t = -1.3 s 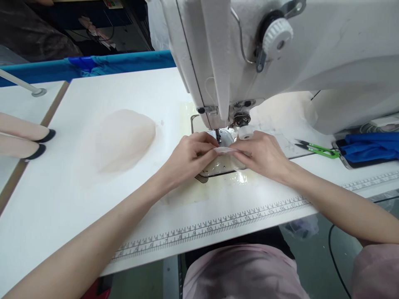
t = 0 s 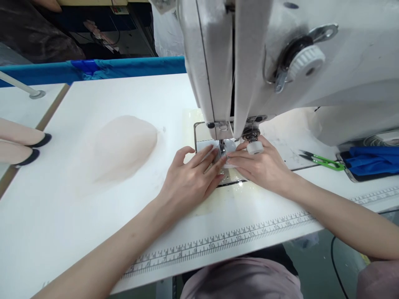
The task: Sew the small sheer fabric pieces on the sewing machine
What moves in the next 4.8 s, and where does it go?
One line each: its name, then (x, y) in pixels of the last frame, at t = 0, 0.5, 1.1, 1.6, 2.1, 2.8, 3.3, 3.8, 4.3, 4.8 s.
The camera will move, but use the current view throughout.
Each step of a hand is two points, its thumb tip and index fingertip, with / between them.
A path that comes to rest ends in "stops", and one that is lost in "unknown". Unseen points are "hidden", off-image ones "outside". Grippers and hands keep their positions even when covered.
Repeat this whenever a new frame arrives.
sheer pale pink fabric piece: (226, 159) (224, 158) (224, 156) (224, 155) (223, 153) (222, 155) (220, 152) (220, 151) (217, 153) (221, 154)
left hand: (221, 172)/(229, 160) (221, 175)/(226, 163) (221, 169)/(224, 157) (221, 169)/(225, 157) (222, 176)/(224, 162) (219, 168)/(227, 158) (226, 177)/(228, 159) (227, 177)/(228, 159) (222, 177)/(228, 165) (220, 180)/(227, 170)
right hand: (235, 161)/(229, 164) (231, 169)/(228, 162) (232, 163)/(230, 158) (232, 159)/(231, 156) (250, 150)/(238, 151) (239, 170)/(226, 174) (244, 159)/(230, 156) (243, 159)/(229, 157) (244, 161)/(224, 157) (242, 163)/(229, 165)

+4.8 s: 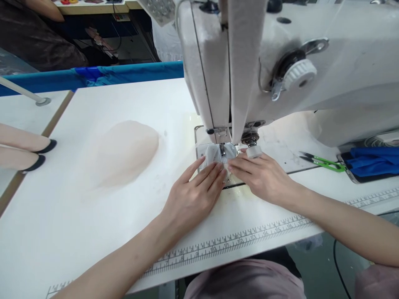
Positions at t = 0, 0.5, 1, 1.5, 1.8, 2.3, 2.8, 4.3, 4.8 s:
sheer pale pink fabric piece: (221, 158) (219, 155) (219, 157) (217, 153) (218, 155) (189, 178) (88, 225) hidden hidden
sheer pale pink fabric piece: hidden hidden hidden hidden hidden hidden hidden (297, 144) (270, 197)
left hand: (221, 183)/(228, 173) (221, 176)/(227, 164) (221, 182)/(224, 173) (219, 174)/(222, 162) (215, 167)/(218, 154) (169, 181)/(178, 190) (51, 199)/(67, 198) unknown
right hand: (243, 167)/(230, 168) (241, 164)/(229, 163) (243, 163)/(229, 165) (242, 160)/(228, 158) (244, 160)/(228, 158) (218, 203)/(196, 162) (90, 192)/(101, 200) (305, 150)/(294, 146) (278, 186)/(279, 190)

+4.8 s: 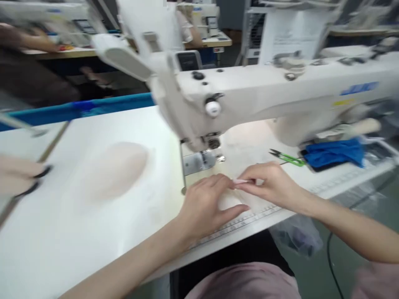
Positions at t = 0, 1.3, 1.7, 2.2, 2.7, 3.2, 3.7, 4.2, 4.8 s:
sheer pale pink fabric piece: (237, 189) (200, 208) (189, 190) (204, 199) (205, 193) (205, 191) (205, 190) (203, 193) (204, 203)
left hand: (246, 205)/(234, 190) (198, 198)/(202, 191) (188, 190)/(189, 183) (202, 192)/(199, 192) (201, 184)/(200, 185) (201, 184)/(202, 185) (201, 184)/(202, 185) (201, 186)/(199, 189) (202, 195)/(206, 197)
right hand: (240, 179)/(244, 183) (213, 206)/(208, 196) (224, 189)/(220, 183) (212, 192)/(210, 196) (212, 181)/(209, 178) (212, 181)/(208, 179) (214, 182)/(207, 181) (210, 184)/(207, 183) (211, 198)/(215, 202)

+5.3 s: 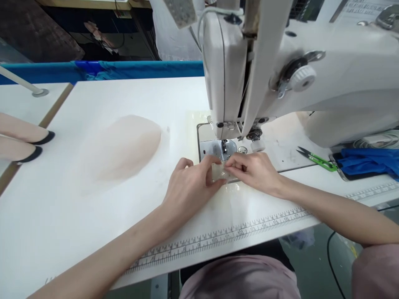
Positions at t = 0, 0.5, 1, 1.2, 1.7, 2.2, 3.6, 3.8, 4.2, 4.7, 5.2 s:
sheer pale pink fabric piece: (224, 174) (231, 177) (231, 172) (231, 170) (230, 165) (230, 164) (229, 156) (229, 155) (227, 169) (227, 166) (227, 158)
left hand: (222, 176)/(219, 166) (228, 188)/(231, 180) (226, 179)/(233, 167) (226, 179)/(234, 164) (227, 175)/(231, 160) (227, 173)/(230, 158) (231, 167)/(220, 173) (230, 160)/(216, 177) (226, 183)/(223, 184) (225, 186)/(234, 174) (222, 170)/(231, 159)
right hand: (229, 167)/(228, 170) (230, 165)/(226, 164) (240, 162)/(231, 158) (238, 163)/(234, 159) (238, 160)/(234, 156) (238, 160)/(232, 152) (243, 156)/(234, 157) (241, 156)/(233, 157) (241, 172)/(240, 179) (241, 173)/(237, 180) (239, 160)/(231, 164)

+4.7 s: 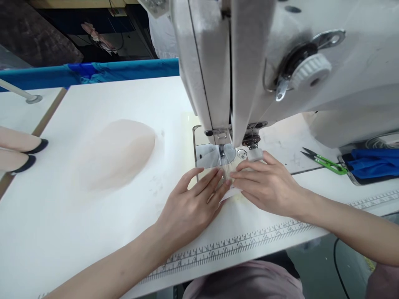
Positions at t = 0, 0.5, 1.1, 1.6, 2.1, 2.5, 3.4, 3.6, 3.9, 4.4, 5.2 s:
sheer pale pink fabric piece: (224, 173) (224, 164) (224, 163) (222, 165) (224, 167) (223, 164) (222, 160) stops
left hand: (223, 195)/(232, 181) (219, 177)/(229, 165) (221, 164)/(227, 165) (221, 170)/(227, 171) (220, 188)/(229, 175) (219, 180)/(228, 168) (216, 175)/(227, 165) (216, 173)/(226, 163) (216, 170)/(225, 161) (217, 170)/(223, 159) (214, 173)/(223, 165)
right hand: (239, 181)/(236, 187) (238, 165)/(229, 169) (229, 164)/(226, 164) (230, 167)/(230, 167) (237, 171)/(232, 176) (237, 164)/(231, 169) (233, 168)/(229, 163) (233, 166)/(228, 160) (232, 165)/(228, 158) (231, 164)/(227, 158) (240, 170)/(227, 173)

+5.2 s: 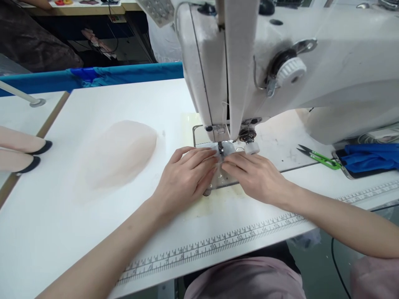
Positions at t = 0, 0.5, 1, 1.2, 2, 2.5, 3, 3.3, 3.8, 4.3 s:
sheer pale pink fabric piece: (219, 155) (220, 154) (220, 153) (220, 154) (221, 162) (223, 163) (224, 162) (223, 158) stops
left hand: (214, 169)/(223, 162) (226, 180)/(227, 161) (230, 181)/(228, 161) (230, 181)/(227, 160) (216, 183)/(222, 176) (219, 186)/(227, 173) (217, 185)/(226, 172) (217, 180)/(227, 167) (215, 177)/(224, 168) (216, 177)/(226, 162)
right hand: (239, 166)/(227, 169) (243, 160)/(233, 159) (243, 158)/(232, 158) (243, 159)/(232, 156) (230, 198)/(228, 171) (235, 176)/(232, 179) (235, 174)/(231, 178) (235, 169)/(229, 173) (234, 169)/(228, 167) (234, 171)/(229, 171)

